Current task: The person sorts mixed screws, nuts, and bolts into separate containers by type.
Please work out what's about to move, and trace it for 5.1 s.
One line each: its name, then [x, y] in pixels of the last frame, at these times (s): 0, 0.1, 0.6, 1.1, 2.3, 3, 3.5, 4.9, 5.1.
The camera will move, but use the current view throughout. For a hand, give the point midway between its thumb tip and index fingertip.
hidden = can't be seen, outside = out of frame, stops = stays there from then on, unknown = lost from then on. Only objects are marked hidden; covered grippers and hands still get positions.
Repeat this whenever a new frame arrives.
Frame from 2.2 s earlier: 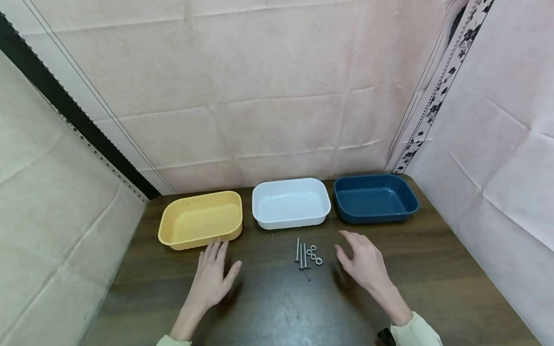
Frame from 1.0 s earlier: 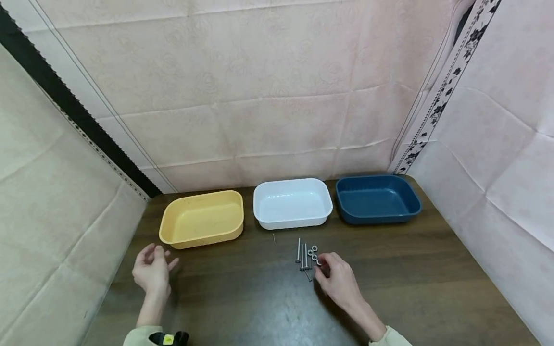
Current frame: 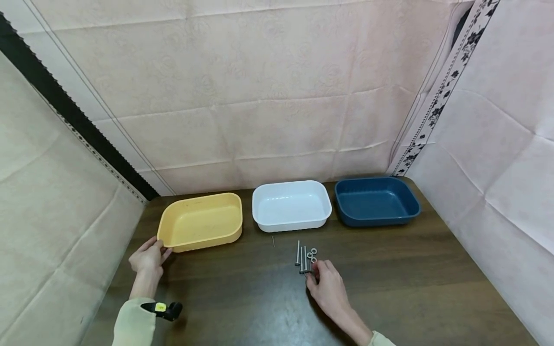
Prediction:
small thin nail: [308, 278] [308, 278] [308, 278] [307, 279] [255, 233] [226, 222] [219, 222] [217, 234] [217, 234]
right hand: [308, 273] [308, 274] [308, 279] [309, 282] [259, 238] [229, 226] [222, 224] [241, 214] [258, 217]

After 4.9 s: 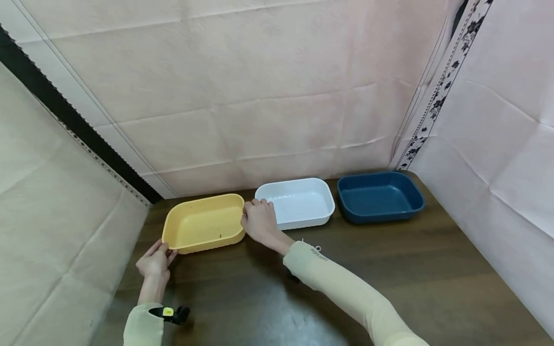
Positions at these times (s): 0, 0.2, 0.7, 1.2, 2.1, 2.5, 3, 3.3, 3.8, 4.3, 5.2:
small thin nail: hidden hidden hidden hidden hidden hidden hidden hidden [310, 262] [299, 245] [241, 224]
right hand: [243, 215] [261, 217] [296, 224] [311, 237] [315, 260] [314, 262] [315, 265] [314, 267] [317, 266] [300, 250] [241, 227]

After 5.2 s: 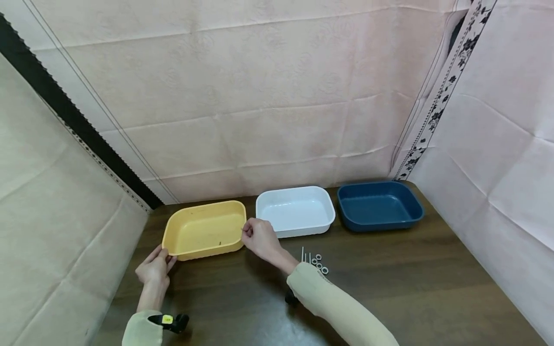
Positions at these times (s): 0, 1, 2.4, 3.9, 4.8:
small thin nail: [242, 230] [219, 244] stops
right hand: [242, 233] [227, 229] [251, 229] [274, 247] [274, 247]

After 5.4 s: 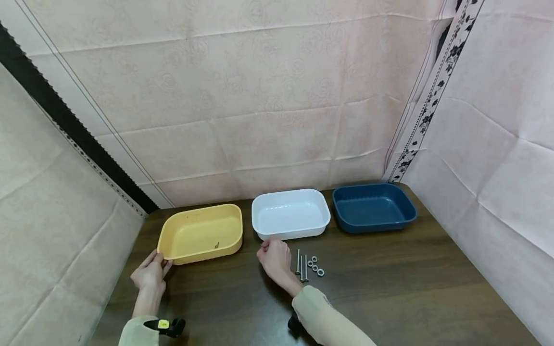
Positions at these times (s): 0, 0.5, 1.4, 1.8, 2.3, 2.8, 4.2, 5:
small thin nail: [261, 246] [240, 229] [225, 226] [223, 228] [218, 244] stops
left hand: [157, 252] [157, 252] [157, 252] [157, 252] [158, 252] [157, 252] [157, 252] [201, 245]
right hand: [261, 249] [239, 233] [225, 229] [223, 232] [223, 233] [233, 228] [289, 241] [306, 243]

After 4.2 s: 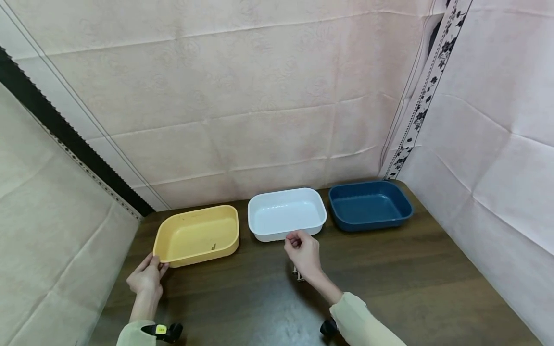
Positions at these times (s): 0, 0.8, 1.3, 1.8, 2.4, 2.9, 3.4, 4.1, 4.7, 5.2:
left hand: [152, 255] [196, 246] [247, 241] [252, 233] [255, 229] stops
right hand: [285, 240] [303, 242] [307, 250] [307, 255] [307, 261] [303, 264] stops

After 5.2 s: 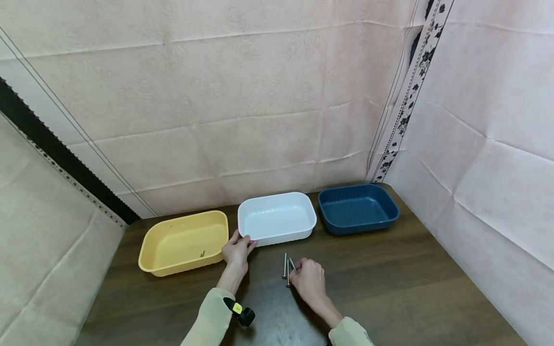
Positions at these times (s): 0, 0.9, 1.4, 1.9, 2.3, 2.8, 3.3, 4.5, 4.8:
long silver bolt: [293, 266] [296, 242] [291, 223] [283, 217] [282, 215] [283, 225] stops
right hand: [293, 271] [295, 246] [290, 228] [284, 220] [282, 219] [287, 218] [292, 238] [287, 268] [287, 270]

